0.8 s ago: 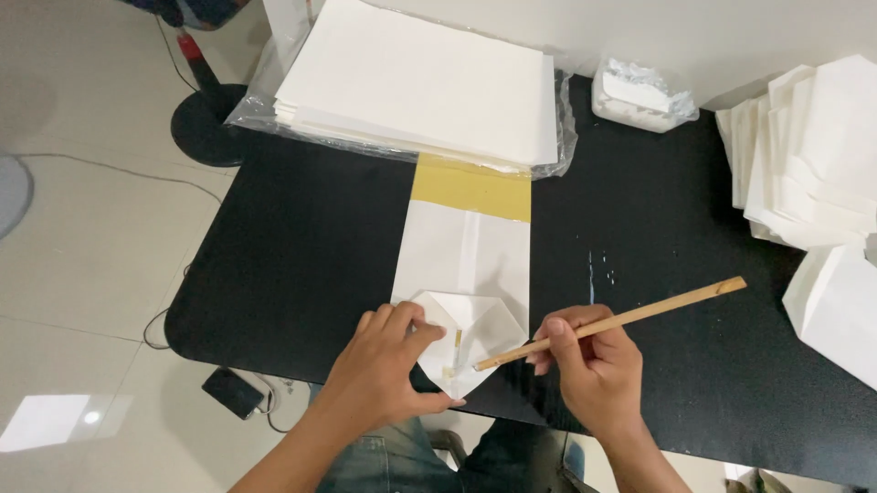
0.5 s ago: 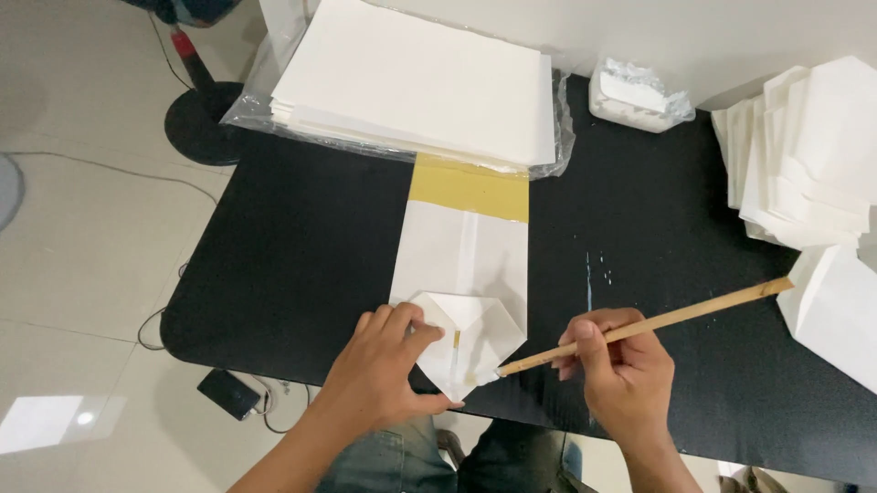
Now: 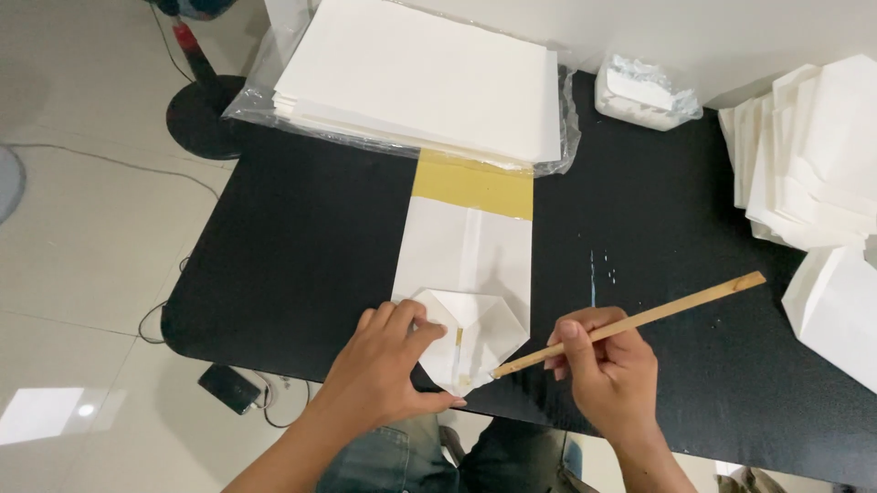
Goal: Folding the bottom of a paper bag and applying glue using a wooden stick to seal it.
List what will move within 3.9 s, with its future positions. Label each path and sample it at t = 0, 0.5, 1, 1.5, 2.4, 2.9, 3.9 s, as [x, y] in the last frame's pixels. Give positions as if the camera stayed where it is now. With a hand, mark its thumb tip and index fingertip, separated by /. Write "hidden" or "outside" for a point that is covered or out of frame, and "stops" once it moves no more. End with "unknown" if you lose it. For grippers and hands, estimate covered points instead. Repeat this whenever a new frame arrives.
long wooden glue stick: [621, 326] [602, 323] [623, 323] [623, 335] [625, 355] [637, 362] [700, 356]
left hand: [459, 404]/[443, 335] [461, 409]/[442, 335] [460, 410]/[442, 335] [456, 421]/[440, 335] [455, 423]/[441, 336] [454, 423]/[440, 336] [455, 408]/[462, 345]
right hand: [567, 321]/[560, 339] [557, 322]/[551, 331] [577, 319]/[569, 329] [580, 329]/[571, 338] [572, 352]/[567, 357] [582, 360]/[576, 365] [655, 337]/[643, 341]

